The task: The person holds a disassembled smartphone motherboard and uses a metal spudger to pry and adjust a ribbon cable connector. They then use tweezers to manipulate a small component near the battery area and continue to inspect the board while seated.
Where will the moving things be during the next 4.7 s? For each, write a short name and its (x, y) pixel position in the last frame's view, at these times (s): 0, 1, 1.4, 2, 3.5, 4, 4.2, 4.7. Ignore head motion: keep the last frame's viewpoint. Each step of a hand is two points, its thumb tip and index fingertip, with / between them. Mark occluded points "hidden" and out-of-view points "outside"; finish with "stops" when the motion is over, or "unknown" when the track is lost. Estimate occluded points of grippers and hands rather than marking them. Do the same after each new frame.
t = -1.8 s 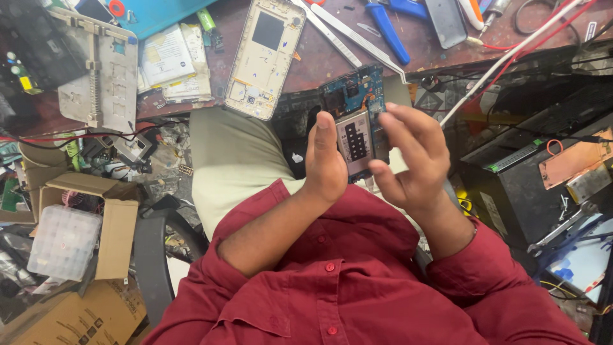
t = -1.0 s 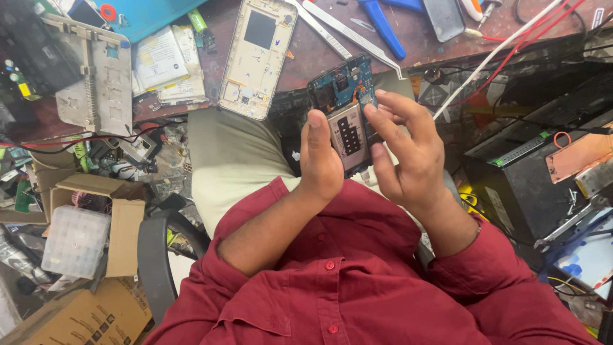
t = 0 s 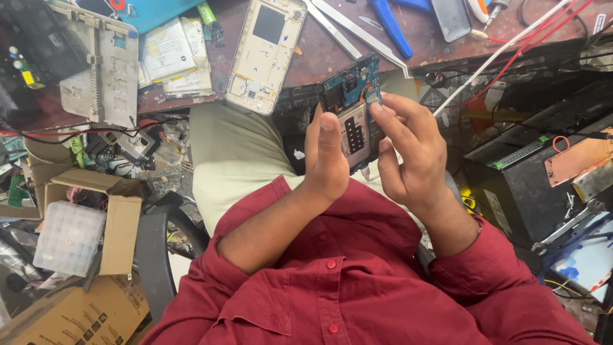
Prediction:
left hand: (323, 121)/(359, 95) (325, 122)/(364, 98) (324, 120)/(362, 98) (318, 121)/(358, 93) (308, 115)/(358, 98) (305, 109)/(358, 98) stops
right hand: (389, 140)/(375, 106) (388, 139)/(378, 108) (390, 137)/(378, 108) (387, 137)/(376, 108) (376, 141)/(376, 108) stops

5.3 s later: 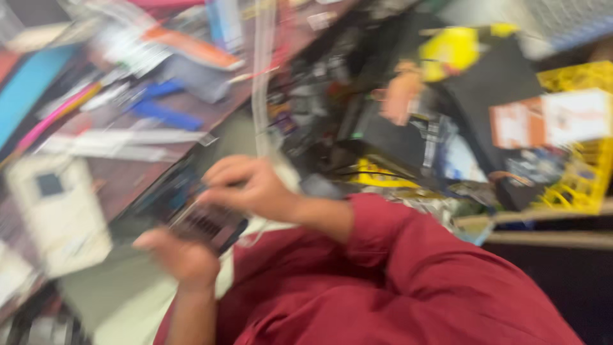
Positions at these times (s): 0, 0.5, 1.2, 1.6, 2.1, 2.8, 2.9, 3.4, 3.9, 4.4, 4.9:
left hand: (192, 227)/(185, 206) (130, 233)/(176, 187) (133, 234)/(180, 185) (139, 232)/(179, 188) (146, 226)/(183, 179) (146, 225)/(180, 182) (146, 225)/(180, 181) (147, 222)/(185, 179) (149, 221)/(182, 175) stops

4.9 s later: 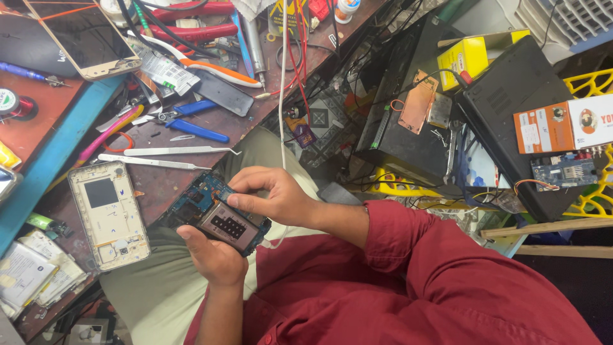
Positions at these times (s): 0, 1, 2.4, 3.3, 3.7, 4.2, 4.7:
opened smartphone with blue circuit board: (218, 214) (218, 216) (219, 216) (218, 215) (220, 215) (229, 213) (238, 209)
left hand: (179, 230)/(207, 190) (180, 232)/(206, 190) (181, 232)/(210, 189) (181, 232)/(211, 195) (185, 231)/(215, 195) (195, 222)/(221, 189) (195, 225)/(233, 186)
right hand: (234, 203)/(227, 202) (234, 205)/(227, 204) (235, 205)/(228, 203) (233, 206)/(227, 203) (235, 204)/(229, 201) (244, 198)/(239, 193) (249, 195)/(243, 193)

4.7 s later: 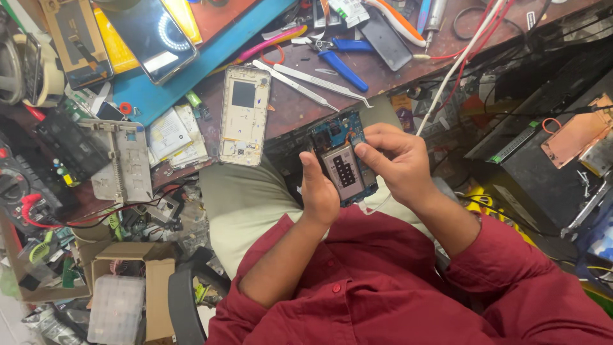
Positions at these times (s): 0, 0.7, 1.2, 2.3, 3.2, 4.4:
opened smartphone with blue circuit board: (343, 159) (333, 151) (310, 148) (272, 157) (273, 160) (281, 151)
white charging cable: (452, 69) (452, 69) (452, 69) (462, 12) (453, 24) (447, 29)
left hand: (301, 156)/(344, 136) (295, 145)/(327, 123) (273, 151)/(306, 122) (229, 169)/(260, 127) (231, 171)/(264, 129) (244, 153)/(284, 123)
right hand: (360, 150)/(353, 146) (367, 145)/(360, 115) (347, 160)/(346, 115) (331, 183)/(331, 169) (332, 186)/(330, 171) (355, 166)/(349, 142)

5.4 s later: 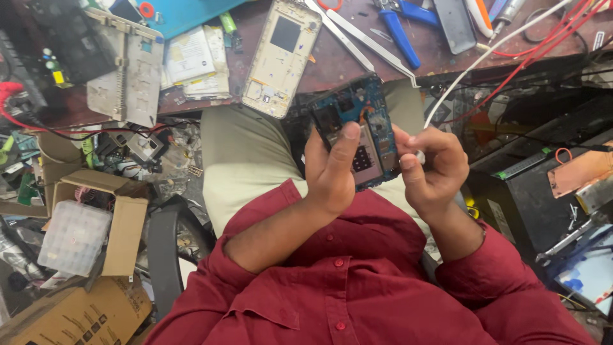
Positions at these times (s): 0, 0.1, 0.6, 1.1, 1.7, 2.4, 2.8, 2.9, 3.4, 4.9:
opened smartphone with blue circuit board: (357, 130) (359, 133) (353, 128) (355, 123) (365, 118) (369, 117) (350, 116) (343, 112) (389, 129) (300, 109)
white charging cable: (471, 66) (469, 69) (462, 74) (456, 78) (465, 72) (463, 73) (464, 71) (465, 71) (478, 63) (463, 88)
left hand: (348, 123)/(371, 116) (354, 128)/(378, 125) (375, 127)/(369, 113) (348, 122)/(366, 105) (357, 121)/(370, 103) (359, 124)/(372, 114) (338, 111)/(356, 102) (332, 103)/(353, 96) (378, 120)/(390, 117) (267, 95)/(292, 80)
right hand: (405, 153)/(417, 141) (405, 155)/(416, 142) (401, 155)/(411, 143) (401, 148)/(411, 137) (401, 144)/(414, 136) (381, 152)/(408, 145) (395, 143)/(405, 133) (410, 136)/(407, 129) (426, 115)/(435, 96) (360, 161)/(373, 160)

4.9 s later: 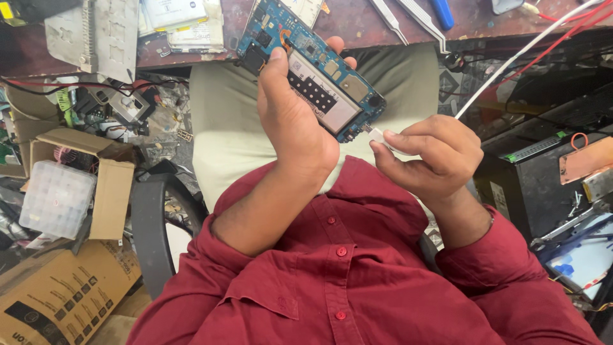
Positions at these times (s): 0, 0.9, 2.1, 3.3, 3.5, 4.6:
white charging cable: (512, 58) (507, 58) outside outside stops
left hand: (274, 52)/(303, 35) (282, 53)/(307, 39) (281, 53)/(294, 36) (280, 47)/(293, 28) stops
right hand: (376, 138)/(392, 138) (374, 138)/(392, 139) (363, 134)/(384, 134) (358, 137)/(380, 131) stops

